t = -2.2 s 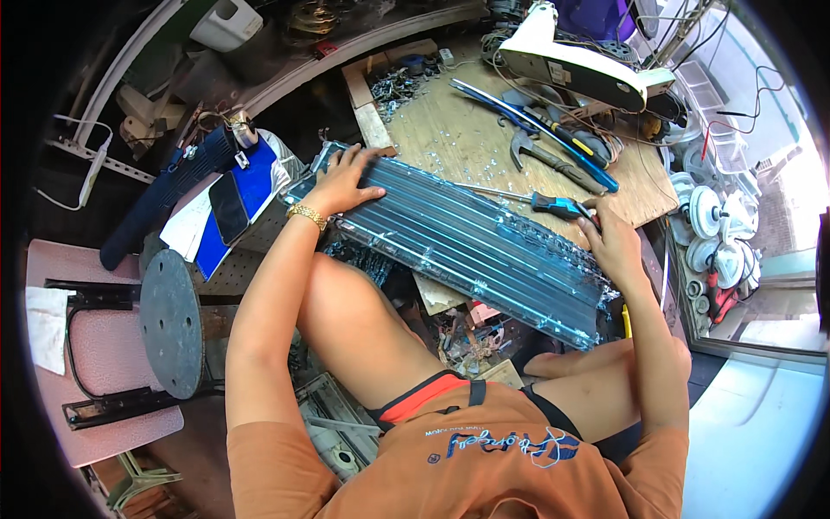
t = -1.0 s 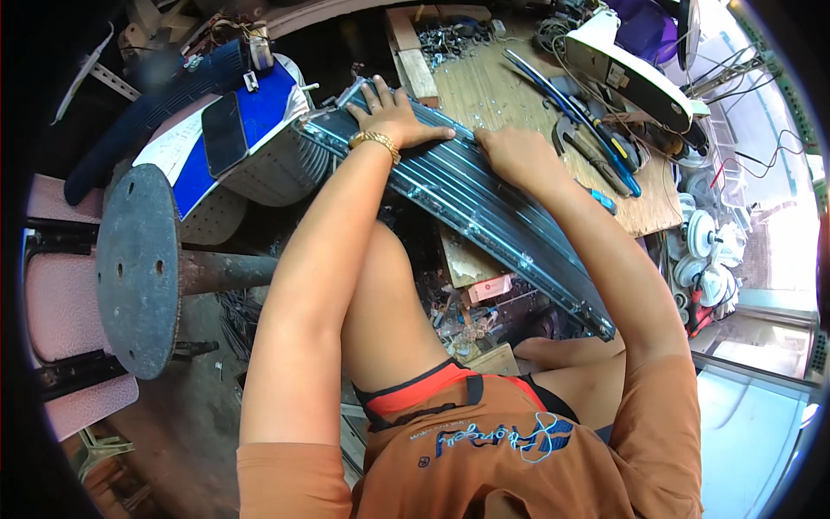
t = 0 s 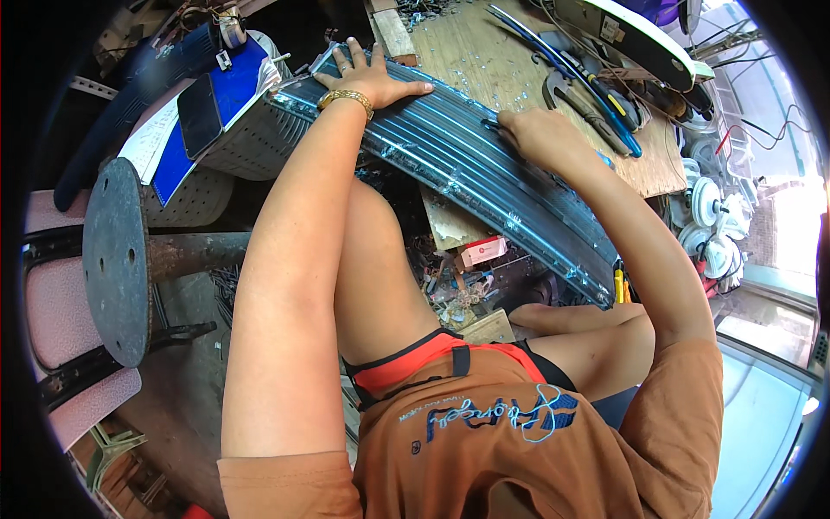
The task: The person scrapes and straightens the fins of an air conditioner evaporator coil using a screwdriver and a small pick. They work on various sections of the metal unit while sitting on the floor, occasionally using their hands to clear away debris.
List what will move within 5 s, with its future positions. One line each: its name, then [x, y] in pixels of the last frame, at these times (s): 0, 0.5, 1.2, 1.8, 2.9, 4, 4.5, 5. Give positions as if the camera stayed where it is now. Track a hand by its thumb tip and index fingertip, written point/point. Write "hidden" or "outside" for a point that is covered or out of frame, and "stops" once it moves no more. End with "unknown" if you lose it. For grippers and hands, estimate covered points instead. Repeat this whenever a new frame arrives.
red utility knife: [493, 125] [515, 142] [552, 161] [453, 93] [447, 91] [522, 151] [545, 159] [489, 81]
right hand: [503, 132]/[507, 129] [527, 151]/[530, 146] [554, 170]/[562, 168] [460, 104]/[462, 102] [461, 103]/[463, 105] [529, 160]/[536, 157] [544, 169]/[551, 171] [491, 93]/[497, 90]

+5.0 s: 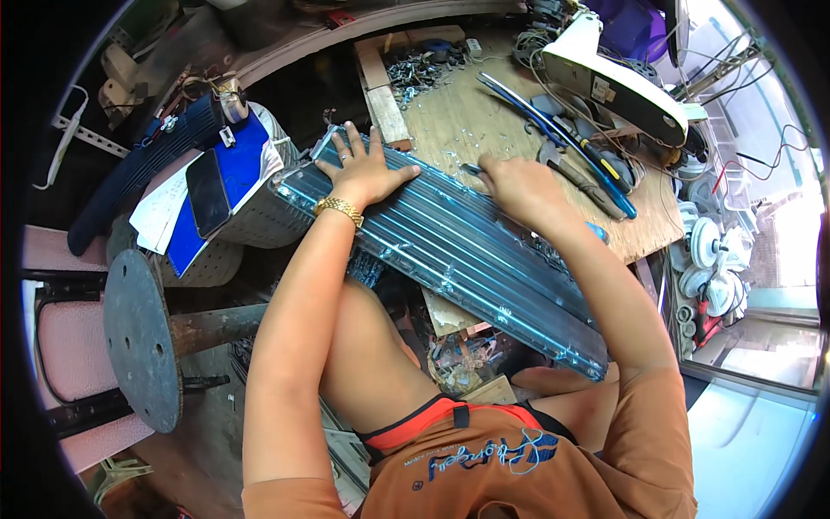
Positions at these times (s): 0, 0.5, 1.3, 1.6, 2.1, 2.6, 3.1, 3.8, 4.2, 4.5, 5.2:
blue finned evaporator coil: [451, 244] hidden hidden [454, 249] [459, 247] [464, 247] [475, 256] stops
long screwdriver with blue and black handle: [594, 231] [594, 231] [594, 231] [594, 231] [594, 231] [594, 231] [594, 231] [596, 188] [601, 150] [563, 136] [649, 180]
red utility knife: [477, 173] [439, 169] [472, 197] [518, 226] [553, 247] [642, 308] [578, 181] [571, 184] stops
right hand: [483, 177]/[489, 170] [452, 175]/[455, 171] [489, 203]/[485, 199] [536, 233]/[531, 229] [559, 252]/[559, 246] [627, 309]/[632, 306] [587, 208]/[580, 198] [655, 189]/[655, 178] [710, 75]/[670, 61] [640, 41]/[625, 47] [748, 132]/[732, 131]

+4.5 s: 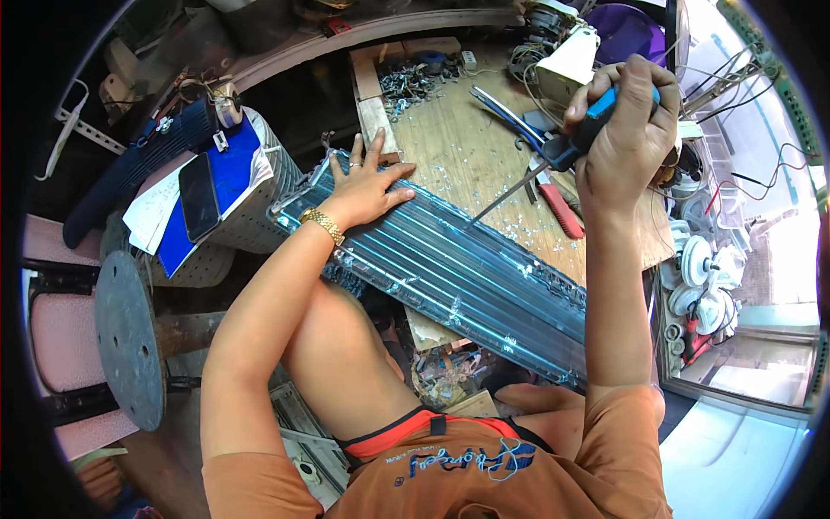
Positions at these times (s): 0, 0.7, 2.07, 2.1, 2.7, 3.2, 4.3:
long screwdriver with blue and black handle: [546, 162] [671, 227] [675, 288] [656, 277] [649, 263] [679, 309] [749, 417]
right hand: [634, 62]/[619, 68] [745, 158]/[728, 157] [711, 156]/[694, 159] [691, 153]/[679, 161] [698, 139]/[680, 138] [705, 176]/[692, 178] [787, 215]/[773, 202]

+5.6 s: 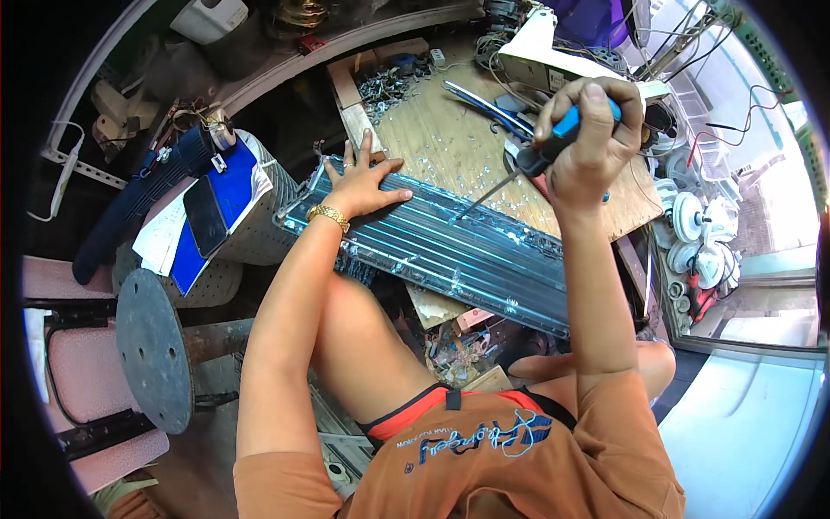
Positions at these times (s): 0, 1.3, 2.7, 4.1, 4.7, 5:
blue finned evaporator coil: [454, 249] [451, 251] [474, 257] [466, 258] stops
long screwdriver with blue and black handle: [521, 169] [584, 199] [689, 238] [621, 264] [629, 274] [631, 283]
left hand: [411, 199]/[398, 163] [401, 201]/[394, 166] [468, 249]/[487, 225] [470, 263]/[480, 211] [484, 262]/[494, 208] [447, 190]/[439, 135]
right hand: [587, 84]/[585, 90] [646, 133]/[637, 134] [742, 220]/[736, 208] [638, 304]/[627, 281] [651, 309]/[641, 276] [665, 316]/[651, 282]

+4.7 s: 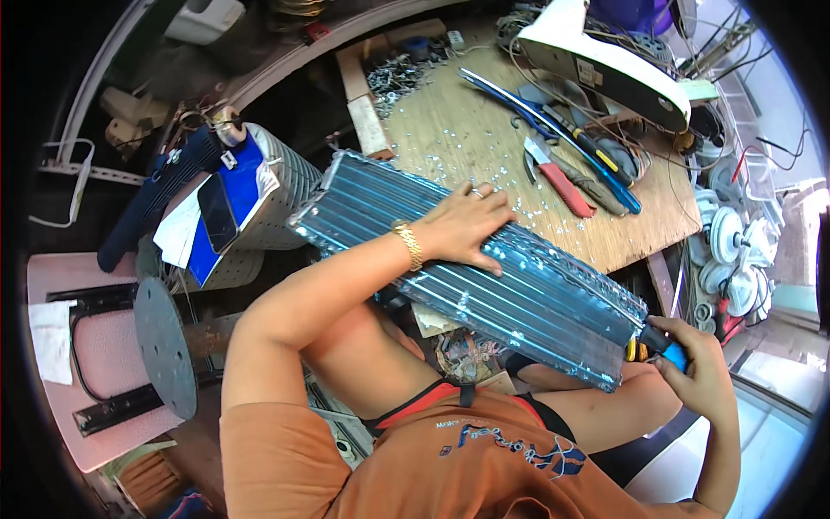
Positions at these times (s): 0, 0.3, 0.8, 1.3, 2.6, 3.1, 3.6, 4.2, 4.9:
blue finned evaporator coil: [477, 267] [473, 268] [470, 258] [455, 252] [460, 253] [457, 252] [454, 254] [464, 253] [470, 254]
long screwdriver with blue and black handle: [638, 331] [643, 336] [634, 259] [499, 164] stops
red utility knife: [558, 179] [558, 179] [558, 179] [545, 170] [371, 170] [368, 167] [369, 171] [400, 177] [474, 213]
left hand: [495, 276]/[512, 218] [457, 199]/[450, 137] [375, 166]/[340, 138] [367, 177]/[347, 140] [386, 189]/[359, 139] [393, 203]/[358, 139] [392, 201]/[356, 140] [390, 193]/[352, 134] [389, 191]/[351, 135]
right hand: [660, 363]/[658, 324] [675, 371]/[669, 329] [656, 304]/[656, 260] [545, 180]/[555, 161] [391, 173]/[384, 164] [389, 177]/[388, 168] [388, 184]/[388, 175] [413, 189]/[416, 180] [492, 220]/[490, 213]

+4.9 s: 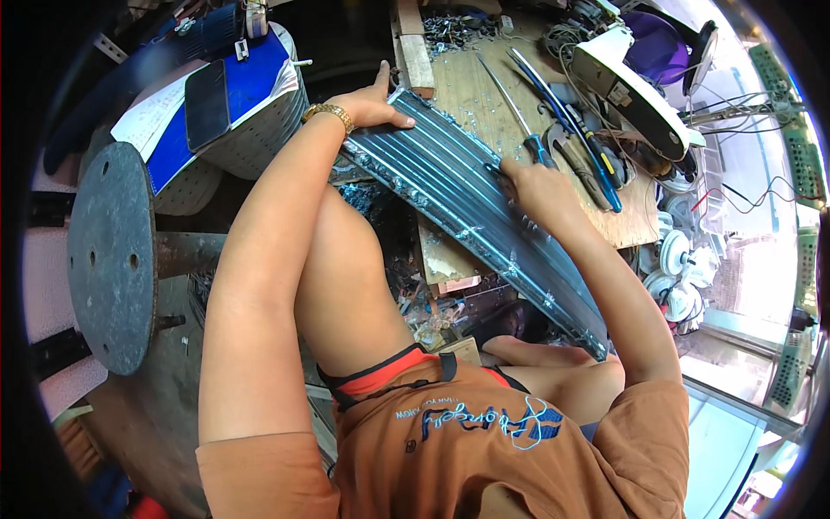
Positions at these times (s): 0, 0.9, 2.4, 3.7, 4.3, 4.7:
long screwdriver with blue and black handle: [530, 135] [530, 135] [530, 135] [527, 137] [572, 179] [543, 163]
red utility knife: [497, 170] [444, 102] [469, 138] [540, 106] stops
left hand: [413, 127]/[382, 65] [415, 131]/[384, 70] [411, 129]/[380, 70] [400, 133]/[374, 79] [408, 146]/[384, 88] [415, 146]/[394, 81]
right hand: [515, 181]/[509, 174] [453, 112]/[455, 108] [482, 148]/[476, 145] [537, 165]/[548, 147] [597, 213]/[588, 176] [573, 198]/[555, 165]

